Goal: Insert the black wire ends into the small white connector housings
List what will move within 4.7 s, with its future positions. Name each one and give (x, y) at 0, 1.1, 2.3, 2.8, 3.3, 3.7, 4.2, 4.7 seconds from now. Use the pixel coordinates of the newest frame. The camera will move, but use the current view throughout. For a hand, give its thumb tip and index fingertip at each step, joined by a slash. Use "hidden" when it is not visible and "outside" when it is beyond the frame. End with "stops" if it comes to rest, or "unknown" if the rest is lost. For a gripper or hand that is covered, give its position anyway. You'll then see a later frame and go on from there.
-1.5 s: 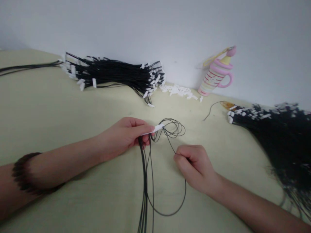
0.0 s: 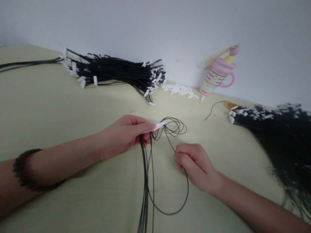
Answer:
black wire harness with white connectors: (154, 131) (154, 130) (154, 130) (154, 129) (159, 140) (161, 145) (161, 142) (149, 127)
left hand: (157, 127)/(153, 137) (157, 126)/(154, 135) (156, 126)/(155, 135) (156, 126)/(156, 134) (161, 138)/(157, 147) (163, 145)/(155, 154) (164, 141)/(157, 149) (153, 125)/(150, 134)
right hand: (176, 152)/(186, 168) (177, 152)/(186, 168) (176, 152)/(185, 168) (181, 147)/(186, 161) (173, 152)/(173, 156) (173, 152)/(167, 154) (173, 152)/(169, 154) (173, 141)/(170, 137)

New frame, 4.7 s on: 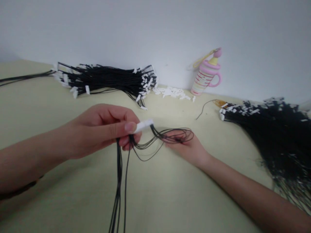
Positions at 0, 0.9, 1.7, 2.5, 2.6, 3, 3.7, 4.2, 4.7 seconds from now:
black wire harness with white connectors: (138, 131) (150, 142) (147, 138) (148, 138) (148, 138) (150, 140) (151, 145) (141, 125) (138, 157)
left hand: (137, 129)/(136, 138) (153, 141)/(148, 149) (151, 135)/(148, 144) (151, 133)/(147, 144) (150, 133)/(147, 144) (152, 138)/(149, 146) (153, 144)/(147, 153) (140, 121)/(141, 127) (135, 154)/(130, 164)
right hand: (164, 142)/(161, 138) (149, 181)/(145, 180) (225, 95)/(224, 95) (163, 145)/(168, 154) (163, 144)/(169, 154) (165, 146)/(165, 154) (162, 152)/(159, 156) (164, 143)/(161, 141) (171, 134)/(170, 130)

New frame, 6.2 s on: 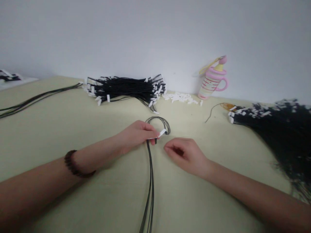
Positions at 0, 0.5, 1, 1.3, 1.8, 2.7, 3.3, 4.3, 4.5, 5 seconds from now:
right hand: (167, 149)/(167, 154) (153, 147)/(155, 158) (165, 156)/(159, 149) (240, 95)/(225, 102) (195, 106)/(192, 107) (165, 141)/(167, 147) (165, 139)/(164, 143) (165, 137)/(165, 140) stops

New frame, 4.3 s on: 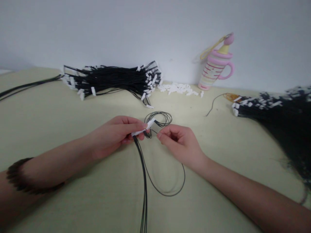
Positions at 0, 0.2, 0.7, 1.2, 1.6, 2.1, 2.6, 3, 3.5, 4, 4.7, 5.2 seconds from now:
black wire harness with white connectors: (147, 130) (147, 130) (148, 129) (152, 132) (152, 133) (152, 133) (136, 114) (145, 159) (151, 135) stops
left hand: (148, 126)/(150, 133) (148, 126)/(150, 133) (149, 127)/(151, 131) (154, 131)/(149, 143) (154, 132)/(148, 144) (154, 130)/(148, 143) (136, 113)/(138, 119) (143, 158)/(137, 171) (153, 133)/(151, 142) (153, 130)/(152, 139) (153, 132)/(151, 141) (153, 131)/(150, 141)
right hand: (159, 136)/(159, 140) (159, 136)/(158, 141) (159, 135)/(157, 140) (159, 138)/(157, 146) (159, 138)/(159, 145) (158, 136)/(162, 144) (157, 144)/(154, 143) (174, 126)/(166, 123) (158, 137)/(163, 147) (148, 148)/(151, 158) (150, 149)/(151, 157) (163, 149)/(154, 143)

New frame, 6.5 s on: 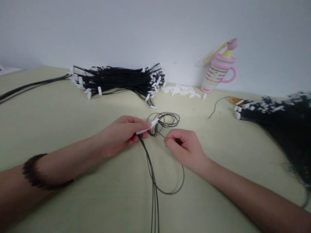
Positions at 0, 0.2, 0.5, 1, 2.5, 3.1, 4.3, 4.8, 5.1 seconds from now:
black wire harness with white connectors: (152, 128) (152, 128) (152, 128) (152, 128) (134, 101) (154, 141) (155, 130) stops
left hand: (153, 126)/(152, 132) (153, 126)/(152, 132) (153, 126)/(151, 132) (154, 126)/(153, 132) (137, 102)/(137, 106) (156, 139)/(151, 149) (157, 127)/(157, 136) stops
right hand: (169, 142)/(171, 150) (169, 140)/(170, 149) (169, 140)/(171, 149) (169, 141)/(170, 149) (163, 144)/(158, 145) (186, 114)/(183, 111) (154, 145)/(157, 153) (154, 147)/(157, 153) (151, 150)/(152, 155)

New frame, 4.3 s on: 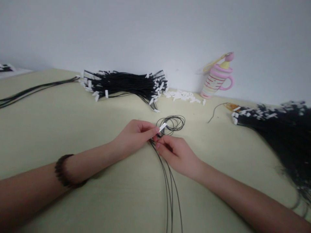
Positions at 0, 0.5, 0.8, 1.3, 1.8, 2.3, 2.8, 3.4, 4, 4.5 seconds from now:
right hand: (159, 146)/(161, 154) (158, 147)/(161, 154) (156, 151)/(157, 155) (187, 144)/(184, 150) (302, 73)/(276, 108) (176, 130)/(179, 140) (167, 145)/(175, 155) (168, 144)/(175, 154) (167, 146)/(174, 157) (166, 144)/(164, 150)

